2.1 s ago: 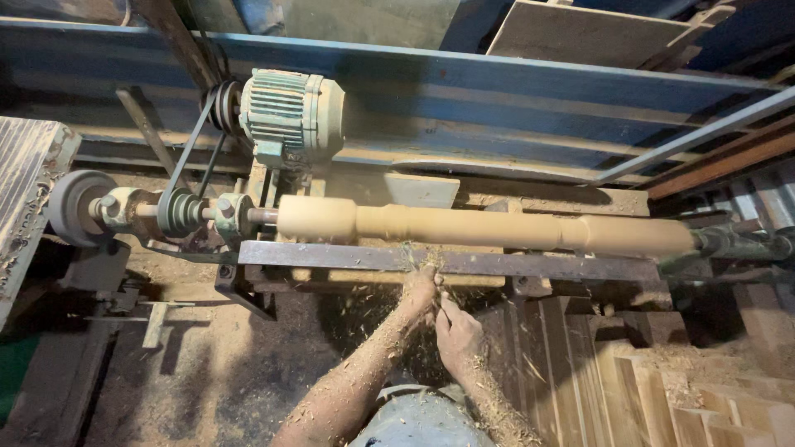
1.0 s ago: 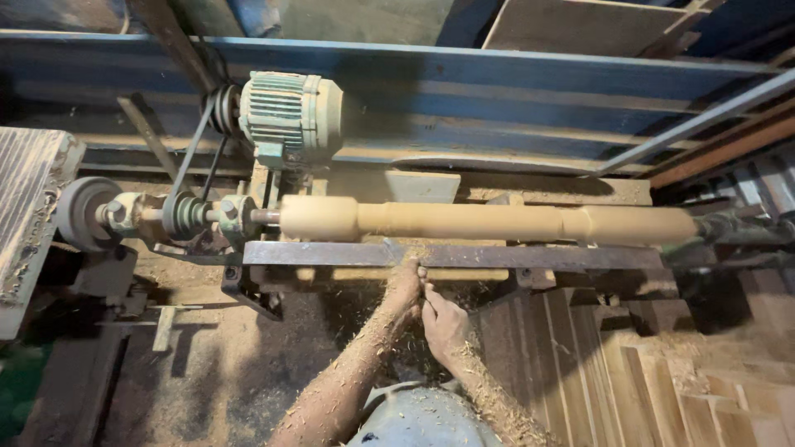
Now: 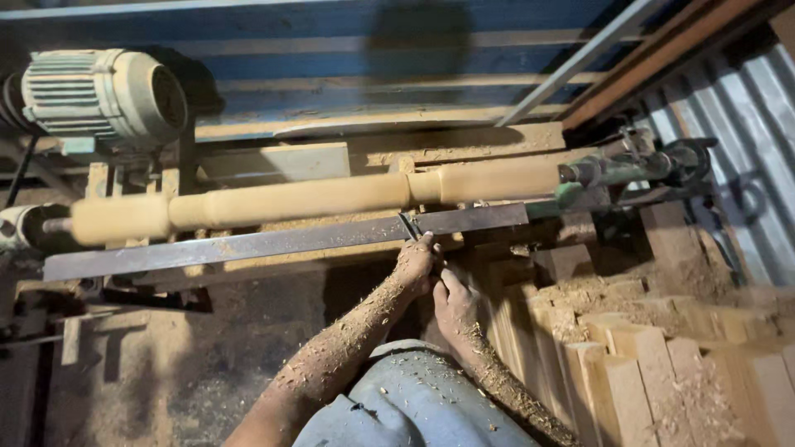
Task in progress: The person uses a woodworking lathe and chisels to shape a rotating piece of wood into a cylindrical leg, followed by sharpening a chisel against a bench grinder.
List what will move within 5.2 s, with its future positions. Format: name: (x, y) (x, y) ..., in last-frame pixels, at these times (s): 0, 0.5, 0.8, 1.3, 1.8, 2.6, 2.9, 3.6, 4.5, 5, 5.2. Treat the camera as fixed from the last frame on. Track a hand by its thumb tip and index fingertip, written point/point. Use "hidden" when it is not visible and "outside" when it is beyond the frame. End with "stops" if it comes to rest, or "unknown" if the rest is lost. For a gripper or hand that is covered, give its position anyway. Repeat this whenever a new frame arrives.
metal woodturning chisel: (422, 246) (419, 246) (408, 254) (403, 256) (406, 249) (404, 244) (403, 244) (373, 255) (381, 252) (411, 245) (389, 242)
left hand: (431, 232)/(436, 245) (426, 233)/(432, 242) (409, 239)/(418, 247) (414, 245)/(420, 247) (411, 235)/(416, 243) (407, 229)/(414, 239) (409, 228)/(415, 233) (371, 231)/(382, 240) (382, 225)/(389, 236) (408, 230)/(419, 230) (387, 216)/(394, 225)
right hand: (440, 283)/(443, 271) (434, 286)/(432, 281) (423, 285)/(425, 271) (422, 285)/(421, 272) (423, 279)/(423, 266) (422, 280)/(421, 266) (419, 278)/(420, 264) (389, 280)/(388, 268) (393, 282)/(394, 266) (411, 282)/(412, 276) (396, 271)/(400, 253)

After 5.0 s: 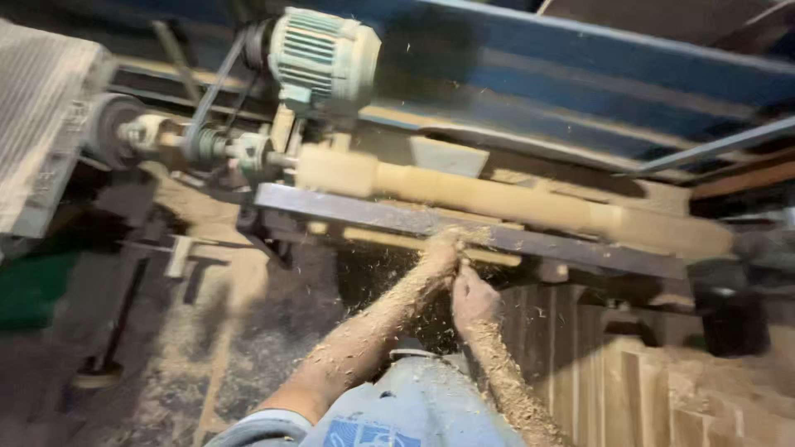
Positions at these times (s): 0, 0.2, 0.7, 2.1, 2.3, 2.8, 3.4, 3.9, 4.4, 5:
metal woodturning chisel: (452, 251) (432, 245) (418, 243) (481, 259) (480, 294) (492, 269) (504, 260) (528, 251) (507, 262) (490, 266)
left hand: (449, 239)/(459, 240) (431, 224)/(437, 233) (422, 225)/(425, 240) (703, 421)/(749, 417) (736, 395)/(777, 396) (756, 365)/(792, 379) (718, 374)/(749, 399) (585, 287)/(597, 306) (507, 248)/(512, 255) (490, 252)/(497, 264)
right hand: (451, 283)/(452, 279) (439, 269)/(444, 254) (426, 268)/(429, 255) (498, 295)/(502, 280) (498, 325)/(502, 310) (503, 295)/(507, 281) (515, 290)/(519, 276) (535, 287)/(536, 280) (524, 291)/(527, 275) (508, 297)/(510, 287)

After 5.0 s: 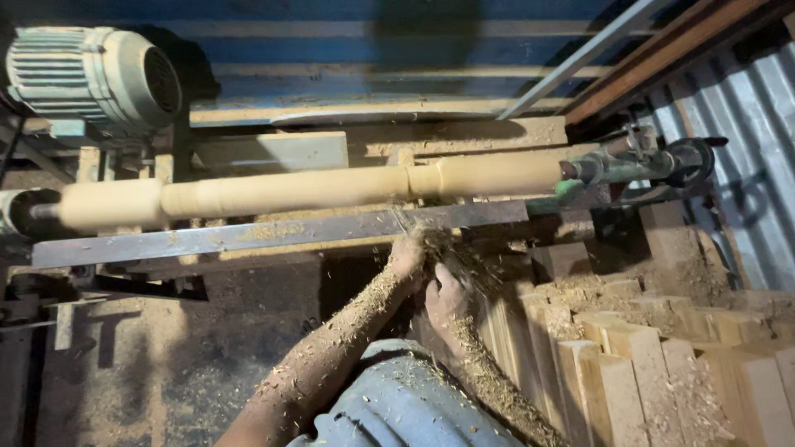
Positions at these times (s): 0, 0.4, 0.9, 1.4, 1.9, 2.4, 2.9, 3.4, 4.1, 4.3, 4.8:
metal woodturning chisel: (417, 245) (418, 239) (414, 239) (413, 243) (405, 242) (402, 242) (397, 238) (391, 236) (384, 238) (380, 236) (369, 235)
left hand: (419, 227)/(428, 240) (421, 228)/(432, 234) (423, 231)/(430, 235) (425, 232)/(430, 234) (430, 226)/(438, 231) (417, 229)/(422, 236) (413, 229)/(417, 237) (404, 225)/(410, 234) (391, 227)/(397, 240) (388, 223)/(391, 230) (372, 221)/(381, 234)
right hand: (434, 280)/(436, 267) (436, 279)/(441, 268) (431, 278)/(433, 260) (427, 279)/(431, 259) (421, 278)/(426, 263) (421, 272)/(422, 256) (415, 279)/(417, 264) (406, 276)/(409, 257) (400, 274)/(401, 258) (397, 277)/(399, 260) (384, 272)/(386, 253)

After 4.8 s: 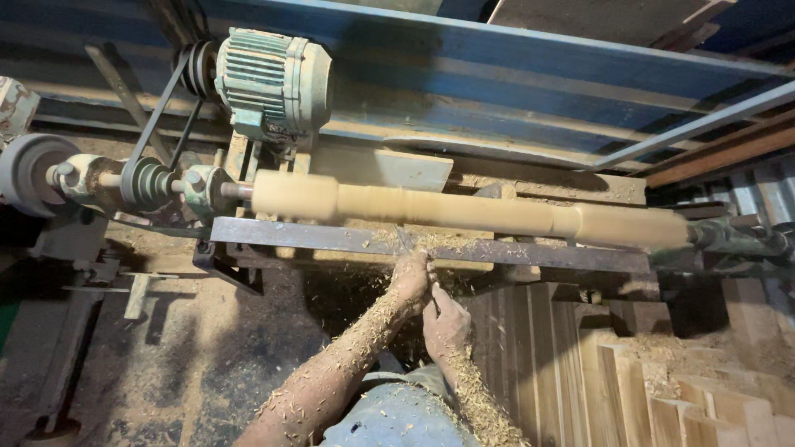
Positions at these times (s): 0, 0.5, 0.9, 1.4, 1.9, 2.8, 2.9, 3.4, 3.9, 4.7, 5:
metal woodturning chisel: (419, 263) (417, 263) (415, 265) (414, 261) (475, 292) (490, 310) (488, 302) (491, 296) (486, 299) (482, 294) (482, 294)
left hand: (421, 252)/(428, 264) (423, 250)/(428, 261) (423, 254)/(437, 270) (421, 255)/(418, 264) (435, 301)/(425, 296) (488, 296)/(498, 308) (490, 292)/(500, 303) (494, 282)/(502, 295) (491, 286)/(499, 295) (492, 281)/(496, 287) (493, 279)/(495, 286)
right hand: (433, 298)/(435, 280) (429, 297)/(432, 280) (428, 299)/(429, 285) (426, 298)/(428, 280) (476, 328)/(481, 316) (498, 364)/(504, 331) (508, 351)/(505, 321) (509, 336)/(507, 315) (508, 332)/(505, 324) (495, 324)/(498, 320) (496, 324)/(499, 310)

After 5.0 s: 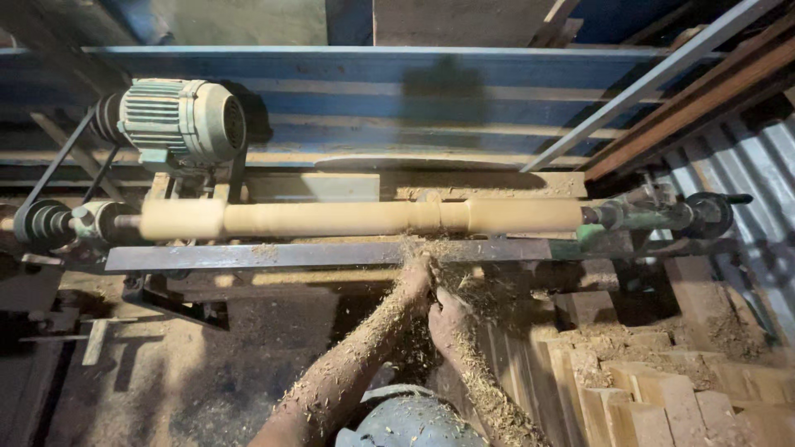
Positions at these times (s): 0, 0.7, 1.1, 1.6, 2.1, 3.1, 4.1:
metal woodturning chisel: (425, 271) (421, 265) (418, 264) (413, 257) (402, 263) (381, 259) (369, 259)
left hand: (438, 256)/(440, 263) (425, 248)/(431, 261) (427, 246)/(430, 256) (417, 244)/(425, 256) (408, 245)/(415, 260) (390, 243)/(396, 254) (377, 238)/(385, 252)
right hand: (436, 299)/(439, 286) (432, 300)/(433, 298) (429, 295)/(430, 288) (423, 291)/(425, 275) (414, 299)/(412, 285) (389, 292)/(391, 276) (380, 292)/(379, 275)

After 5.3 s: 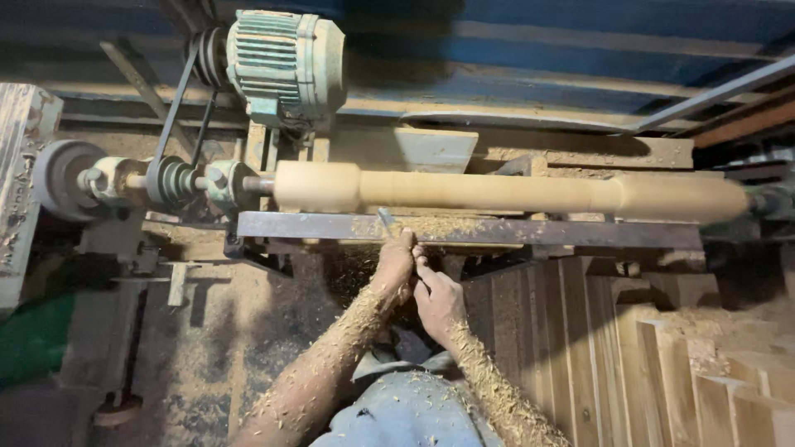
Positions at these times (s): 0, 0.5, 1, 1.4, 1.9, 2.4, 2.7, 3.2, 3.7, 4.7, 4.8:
metal woodturning chisel: (404, 245) (498, 273) (499, 262) (497, 265) (491, 261) (492, 259) (491, 259) (485, 257) (484, 257) stops
left hand: (409, 232)/(420, 244) (456, 292)/(458, 297) (499, 247)/(511, 257) (505, 249)/(513, 261) (496, 245)/(504, 257) (492, 238)/(502, 255) (496, 246)/(503, 258) (491, 239)/(496, 251) (486, 238)/(492, 247) (479, 237)/(488, 246) (479, 240)/(487, 248)
right hand: (424, 284)/(422, 269) (513, 302)/(517, 286) (510, 307)/(513, 287) (511, 306)/(514, 289) (507, 296)/(514, 278) (508, 296)/(510, 278) (508, 293)/(509, 277) (502, 288)/(504, 271) (501, 293)/(502, 276) (493, 290)/(494, 275) (492, 291)/(496, 274)

